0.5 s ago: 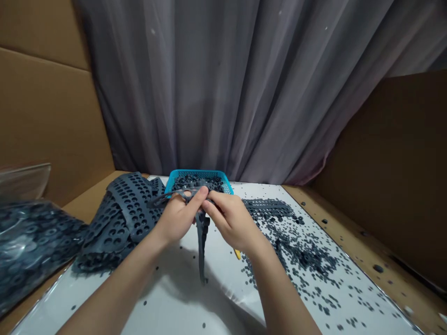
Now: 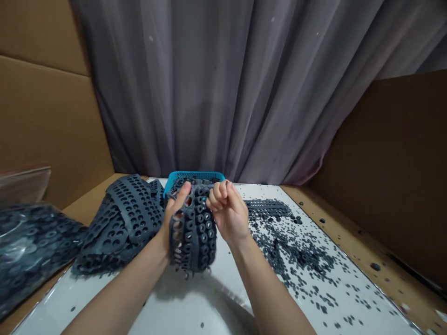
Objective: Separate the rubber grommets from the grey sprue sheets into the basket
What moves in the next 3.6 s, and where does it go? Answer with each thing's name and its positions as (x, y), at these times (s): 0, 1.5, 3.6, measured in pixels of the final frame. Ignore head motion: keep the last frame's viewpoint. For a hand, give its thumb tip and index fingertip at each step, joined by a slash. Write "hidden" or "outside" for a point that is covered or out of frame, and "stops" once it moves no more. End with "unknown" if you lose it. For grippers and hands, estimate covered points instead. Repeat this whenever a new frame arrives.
grey rubber sprue sheet: (193, 228) (187, 215) (190, 198)
left hand: (190, 179)/(187, 197) (188, 181)/(188, 200) (196, 185)/(195, 202)
right hand: (230, 180)/(228, 199) (224, 189)/(224, 204) (205, 204)/(209, 212)

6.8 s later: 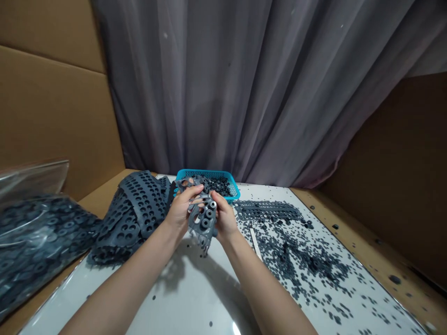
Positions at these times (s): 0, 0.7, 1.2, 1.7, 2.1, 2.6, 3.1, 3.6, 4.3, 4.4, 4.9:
grey rubber sprue sheet: (203, 216) (207, 219) (227, 229) (201, 217) (202, 193) (209, 209) (223, 217) (210, 199) (216, 214) (213, 213) (207, 193)
left hand: (207, 185)/(196, 195) (217, 191)/(201, 197) (216, 185)/(203, 209) (191, 182)/(201, 202) (202, 183)/(201, 206) (210, 184)/(208, 201) (215, 191)/(201, 211) (206, 185)/(202, 204) (216, 191)/(212, 212) (218, 189)/(212, 209) (201, 179)/(197, 193)
right hand: (212, 192)/(215, 202) (211, 202)/(223, 215) (218, 191)/(222, 209) (240, 177)/(234, 198) (217, 201)/(223, 215) (213, 201)/(221, 217) (225, 188)/(229, 205) (256, 178)/(250, 192) (215, 201)/(218, 216) (215, 197)/(215, 212) (235, 180)/(230, 195)

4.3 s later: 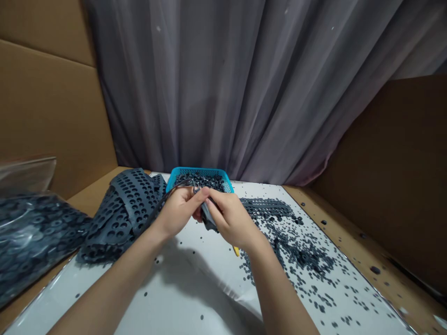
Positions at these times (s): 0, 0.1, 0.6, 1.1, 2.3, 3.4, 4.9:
grey rubber sprue sheet: (206, 210) (204, 209) (198, 190) (191, 189) (201, 200) hidden (190, 298)
left hand: (207, 187)/(203, 208) (209, 186)/(203, 206) (192, 176)/(189, 190) (193, 181)/(192, 195) (198, 184)/(187, 205) unknown
right hand: (205, 198)/(208, 213) (206, 194)/(205, 208) (226, 177)/(221, 192) (222, 189)/(222, 197) (213, 197)/(219, 211) (208, 181)/(206, 174) (226, 248)/(213, 224)

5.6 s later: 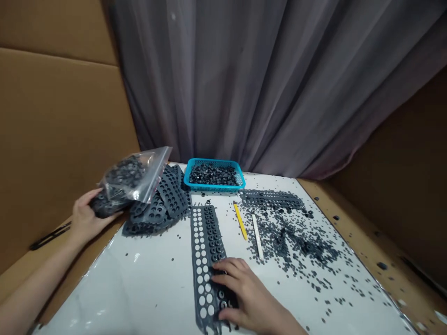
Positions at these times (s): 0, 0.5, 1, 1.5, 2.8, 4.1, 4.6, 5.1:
grey rubber sprue sheet: (210, 261) (211, 262) (215, 233) (210, 203) hidden (206, 203) (203, 200) (201, 198)
right hand: (220, 311)/(213, 275) (213, 206)/(214, 203) (221, 187)/(219, 189) (220, 189)/(228, 186) (231, 167)/(233, 180) (219, 173)/(220, 178) (224, 179)/(226, 185) (233, 221)/(232, 218)

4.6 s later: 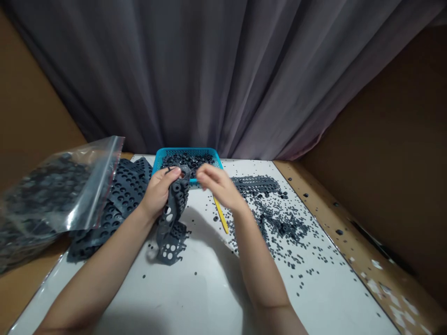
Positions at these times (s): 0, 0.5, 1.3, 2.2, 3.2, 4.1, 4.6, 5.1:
grey rubber sprue sheet: (169, 212) (164, 211) (156, 215) (155, 213) (150, 209) (143, 220) (143, 219) (168, 220)
small black rubber grommet: hidden (213, 215) (198, 191) hidden hidden hidden hidden hidden
right hand: (195, 179)/(199, 185) (212, 219)/(211, 217) (201, 189)/(197, 195) (173, 177)/(185, 181) (186, 163)/(190, 175) (169, 176)/(176, 194) (163, 176)/(172, 194) (177, 190)/(189, 199)

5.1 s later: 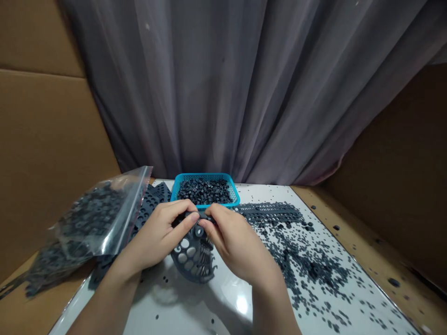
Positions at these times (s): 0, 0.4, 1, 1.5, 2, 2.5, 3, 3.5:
grey rubber sprue sheet: (193, 251) (176, 278) (179, 255) (185, 243) (185, 246) (188, 246) (190, 251) (189, 256)
left hand: (197, 215)/(196, 226) (199, 219)/(186, 242) (187, 201)/(180, 222) (190, 204)/(188, 216) (190, 200)/(178, 211) (195, 203)/(176, 215) (204, 221)/(179, 225) (182, 208)/(167, 212)
right hand: (201, 220)/(211, 230) (198, 229)/(208, 251) (235, 191)/(228, 211) (192, 217)/(206, 227) (209, 200)/(209, 216) (200, 206)/(203, 222) (196, 217)/(206, 229) (226, 190)/(225, 207)

